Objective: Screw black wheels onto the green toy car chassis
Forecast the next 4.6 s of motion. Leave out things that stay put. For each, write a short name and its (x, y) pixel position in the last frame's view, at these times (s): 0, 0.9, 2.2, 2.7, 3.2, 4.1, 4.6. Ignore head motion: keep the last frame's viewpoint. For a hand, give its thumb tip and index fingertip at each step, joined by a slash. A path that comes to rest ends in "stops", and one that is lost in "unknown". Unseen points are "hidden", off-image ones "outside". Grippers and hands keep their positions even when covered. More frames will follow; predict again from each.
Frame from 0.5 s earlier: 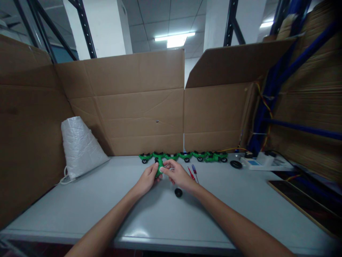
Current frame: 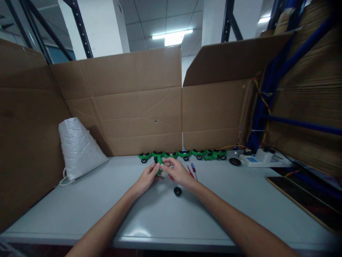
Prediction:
left hand: (161, 165)/(163, 171) (161, 167)/(161, 175) (163, 169)/(162, 175) (163, 169)/(163, 177) (161, 167)/(162, 176) (157, 162)/(157, 166) (155, 162)/(158, 168)

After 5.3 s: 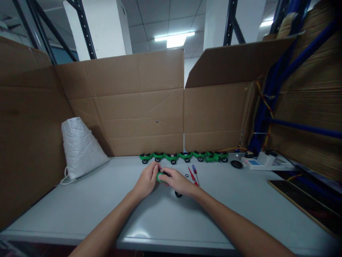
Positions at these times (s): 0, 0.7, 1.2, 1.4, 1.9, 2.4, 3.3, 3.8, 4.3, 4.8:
green toy car chassis: (160, 175) (160, 174) (163, 174) (162, 173) (164, 168) stops
left hand: (159, 166)/(161, 172) (158, 166)/(160, 171) (159, 167)/(160, 170) (158, 165)/(158, 167) (161, 169)/(164, 161) (165, 173)/(168, 163) (167, 175)/(169, 166) stops
right hand: (159, 177)/(159, 180) (160, 176)/(161, 177) (162, 172)/(163, 175) (162, 170)/(164, 174) (164, 165)/(163, 168) (163, 167)/(163, 166) (165, 169)/(167, 169) stops

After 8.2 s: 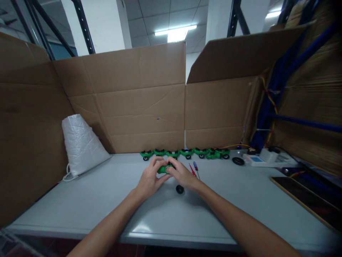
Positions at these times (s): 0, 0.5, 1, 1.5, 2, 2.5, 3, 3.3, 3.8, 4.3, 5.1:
left hand: (170, 175)/(169, 165) (169, 175)/(169, 165) (169, 174)/(171, 164) (170, 174)/(170, 165) (172, 174)/(169, 165) (172, 174)/(169, 169) (170, 174)/(171, 166) (171, 175)/(169, 168) (168, 173)/(170, 163) (165, 169)/(163, 159) (165, 168)/(164, 160)
right hand: (167, 169)/(167, 169) (168, 168)/(169, 168) (169, 167)/(169, 167) (169, 167)/(169, 167) (169, 167)/(169, 167) (167, 169)/(168, 168) (168, 168)/(169, 168) (168, 169)/(168, 169) (167, 166)/(167, 167) (171, 157)/(170, 163) (175, 154)/(172, 158)

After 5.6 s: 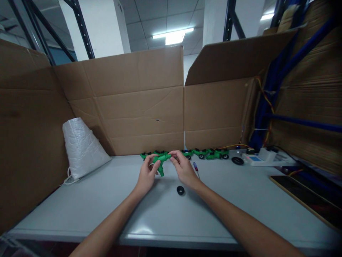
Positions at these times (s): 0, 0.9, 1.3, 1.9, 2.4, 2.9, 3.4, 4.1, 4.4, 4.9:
green toy car chassis: (161, 161) (166, 163) (163, 165) (159, 167) (158, 168) (158, 170) (159, 168) (160, 172) stops
left hand: (160, 161)/(158, 157) (163, 169)/(162, 159) (165, 167)/(163, 164) (160, 162)/(157, 163) (160, 162)/(159, 162) (161, 165)/(161, 164) (165, 170)/(166, 166) (166, 170)/(166, 170) (164, 167)/(164, 167) (164, 166)/(165, 168)
right hand: (172, 158)/(169, 156) (175, 156)/(175, 159) (171, 158)/(174, 167) (183, 166)/(183, 168) (187, 171)/(186, 169) (181, 167)/(179, 166) (167, 164)/(169, 164) (165, 166)/(169, 168) (165, 164)/(169, 169) (165, 168)/(164, 164)

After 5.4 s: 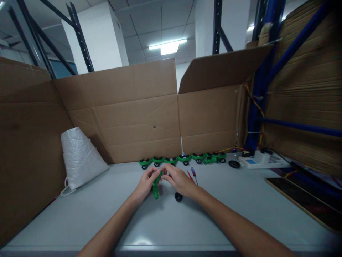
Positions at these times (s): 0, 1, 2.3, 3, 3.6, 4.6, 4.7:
green toy car chassis: (157, 183) (157, 182) (152, 178) (153, 175) stops
small black ring: hidden hidden (182, 183) hidden hidden (163, 178) (163, 178)
left hand: (160, 171)/(161, 176) (160, 170)/(159, 172) (157, 168)/(152, 173) (161, 172)/(154, 172) stops
right hand: (163, 176)/(161, 175) (165, 176)/(163, 176) (181, 183)/(181, 180) (177, 180)/(174, 179) (167, 176)/(166, 176) (161, 175)/(164, 175) (161, 175)/(164, 175)

